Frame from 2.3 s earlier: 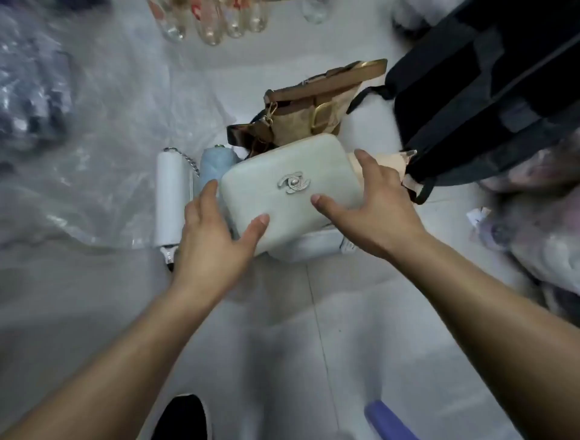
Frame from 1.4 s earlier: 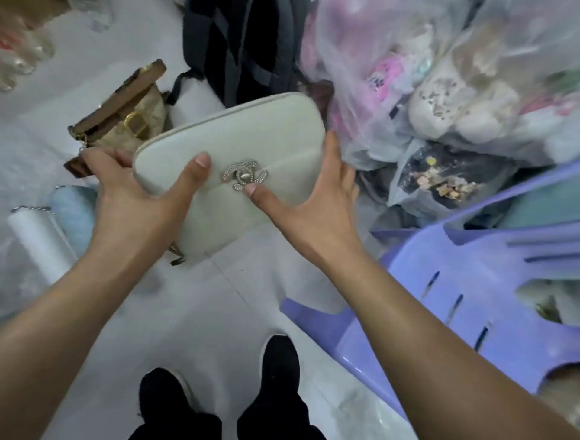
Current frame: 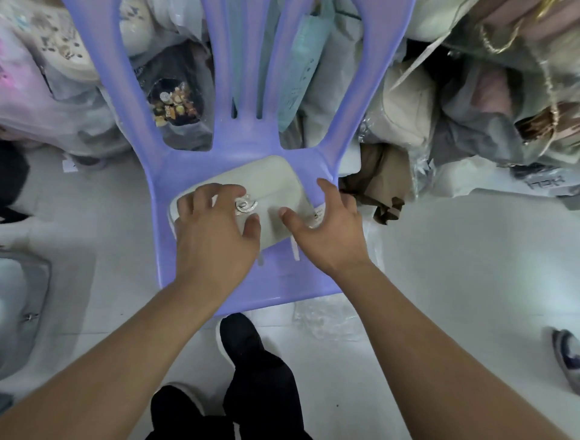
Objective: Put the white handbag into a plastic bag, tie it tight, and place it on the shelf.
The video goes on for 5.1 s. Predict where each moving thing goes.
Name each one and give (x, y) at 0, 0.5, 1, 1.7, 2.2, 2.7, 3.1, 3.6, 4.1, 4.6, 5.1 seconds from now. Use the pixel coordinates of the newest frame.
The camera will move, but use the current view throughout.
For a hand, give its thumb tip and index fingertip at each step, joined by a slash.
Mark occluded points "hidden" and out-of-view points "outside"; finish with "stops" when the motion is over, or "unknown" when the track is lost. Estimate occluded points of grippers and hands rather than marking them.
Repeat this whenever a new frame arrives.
white handbag with silver logo clasp: (249, 204) (236, 209) (236, 209) (236, 209) (236, 209) (236, 209) (236, 209) (236, 209) (236, 209) (243, 214) (246, 216)
clear plastic bag: (333, 313) (333, 313) (333, 313) (378, 269) (437, 267) (364, 226) (253, 238) (272, 279) (193, 164) outside (133, 238)
left hand: (254, 212)/(241, 192) (396, 309)/(394, 299) (343, 296)/(340, 270) (412, 264)/(406, 252) (456, 235)/(447, 236) (349, 268)/(342, 279) (216, 170)/(229, 208) (283, 261)/(277, 261) (19, 96)/(69, 92) (69, 218)/(111, 199) (158, 212)/(152, 212)
right hand: (282, 207)/(317, 178) (393, 286)/(397, 277) (352, 294)/(362, 277) (419, 261)/(421, 259) (466, 207)/(483, 210) (377, 174)/(360, 197) (284, 265)/(264, 261) (296, 273)/(280, 287) (245, 203)/(235, 169) (253, 210)/(295, 186) (251, 221)/(293, 210)

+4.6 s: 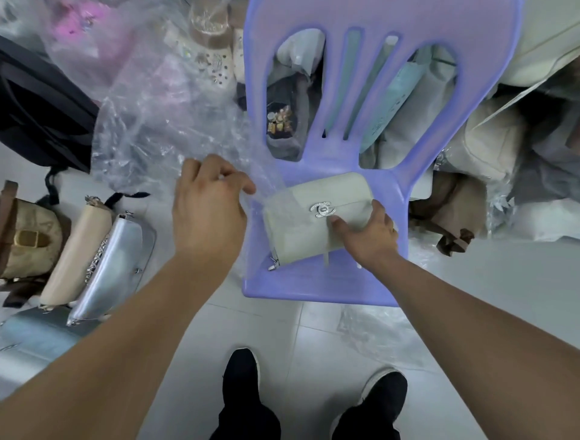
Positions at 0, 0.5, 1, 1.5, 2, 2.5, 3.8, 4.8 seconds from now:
white handbag with silver logo clasp: (319, 218) (321, 220) (332, 225) (369, 188) (366, 196) (356, 200) (280, 197) (294, 171)
clear plastic bag: (177, 145) (239, 221) (257, 240) (262, 222) (254, 188) (247, 171) (255, 178) (299, 184)
left hand: (217, 197)/(242, 188) (265, 203)/(259, 203) (275, 235)/(278, 234) (244, 213)/(247, 210) (238, 194)/(253, 197) (255, 180)/(264, 182) (366, 208)/(379, 196) (372, 212)/(271, 187)
right hand: (332, 215)/(370, 201) (330, 223)/(363, 222) (352, 221)/(362, 221) (409, 213)/(392, 204) (388, 207)/(399, 193) (384, 215)/(388, 200) (335, 233)/(337, 232) (322, 203)/(310, 208)

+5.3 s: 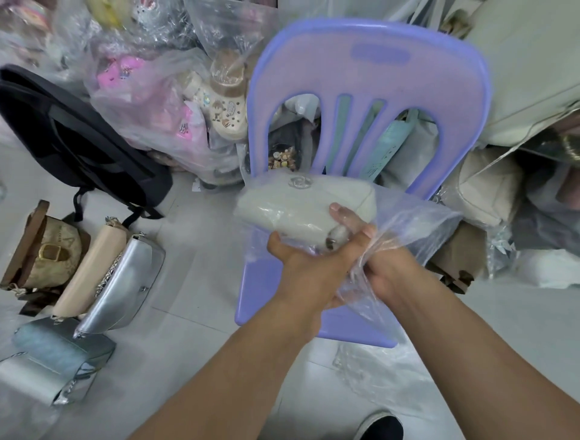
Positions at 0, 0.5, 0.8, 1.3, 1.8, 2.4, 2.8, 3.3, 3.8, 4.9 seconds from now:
white handbag with silver logo clasp: (306, 209) (356, 206) (358, 216) (360, 238) (341, 229) (347, 221) (354, 222) (345, 240) (343, 249) (341, 252)
clear plastic bag: (335, 222) (404, 221) (403, 219) (377, 172) (362, 201) (362, 199) (359, 206) (344, 227) (341, 235) (345, 245)
left hand: (373, 225)/(291, 223) (388, 195)/(354, 169) (363, 157)/(378, 158) (332, 122)/(333, 140) (313, 121)/(326, 148) (334, 125)/(319, 144) (318, 159)/(314, 153) (322, 163)/(316, 160) (345, 185)/(366, 190) (343, 201)/(344, 162)
right hand: (326, 210)/(318, 215) (358, 241)/(362, 240) (369, 244)/(370, 234) (366, 181)/(356, 211) (395, 186)/(406, 180) (405, 158)/(396, 154) (427, 140)/(418, 162) (338, 175)/(332, 176) (338, 165)/(337, 217) (354, 206)/(346, 188)

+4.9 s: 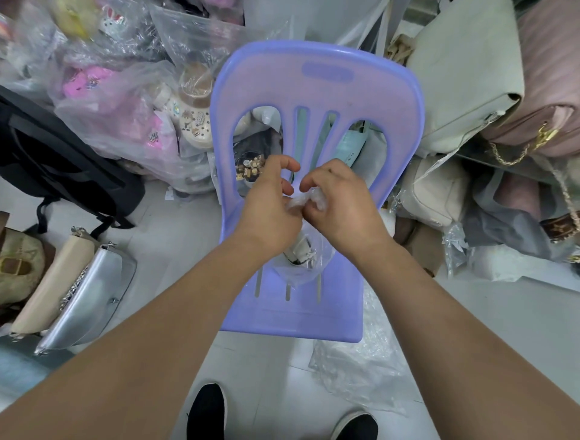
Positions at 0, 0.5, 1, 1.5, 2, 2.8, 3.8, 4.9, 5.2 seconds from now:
white handbag with silver logo clasp: (299, 249) (297, 239) (290, 249) (287, 233) (280, 226) (278, 218) (311, 186) outside outside
clear plastic bag: (303, 243) (301, 233) (295, 243) (290, 228) (283, 227) (278, 223) (318, 182) outside outside
left hand: (300, 203)/(297, 167) (304, 196)/(311, 175) (271, 184)/(277, 166) (293, 174)/(291, 168) (242, 178)/(243, 168) (250, 191)/(252, 196) (266, 148)/(304, 160) outside outside
right hand: (310, 207)/(302, 191) (315, 198)/(311, 175) (300, 192)/(288, 193) (316, 185)/(313, 175) (308, 209)/(303, 212) (279, 223)/(299, 193) (359, 130)/(375, 112) unknown

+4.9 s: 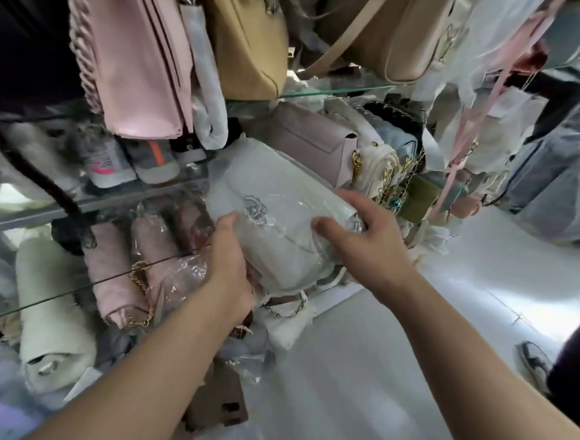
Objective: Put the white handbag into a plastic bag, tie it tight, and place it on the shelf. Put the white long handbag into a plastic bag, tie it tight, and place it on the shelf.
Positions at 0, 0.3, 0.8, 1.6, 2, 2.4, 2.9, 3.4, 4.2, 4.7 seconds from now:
white handbag with silver logo clasp: (283, 216) (284, 171) (273, 165) (264, 216) hidden hidden hidden hidden hidden hidden
clear plastic bag: (281, 213) (284, 169) (271, 164) (265, 219) hidden hidden hidden hidden hidden hidden
left hand: (239, 211)/(256, 223) (273, 187)/(255, 193) (297, 206)/(268, 194) (237, 297)/(240, 289) outside outside unknown
right hand: (317, 220)/(321, 198) (315, 177)/(319, 160) (293, 167)/(301, 150) (247, 274)/(271, 257) outside outside unknown

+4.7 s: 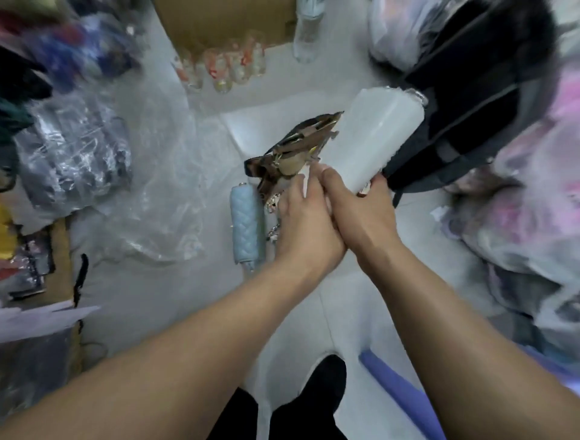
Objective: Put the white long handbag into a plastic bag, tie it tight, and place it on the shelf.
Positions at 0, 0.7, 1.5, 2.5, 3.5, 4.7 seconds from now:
long white handbag with chain strap: (367, 141) outside outside outside stops
left hand: (345, 211)/(318, 168) outside outside outside outside outside
right hand: (320, 167)/(346, 169) outside outside outside outside outside

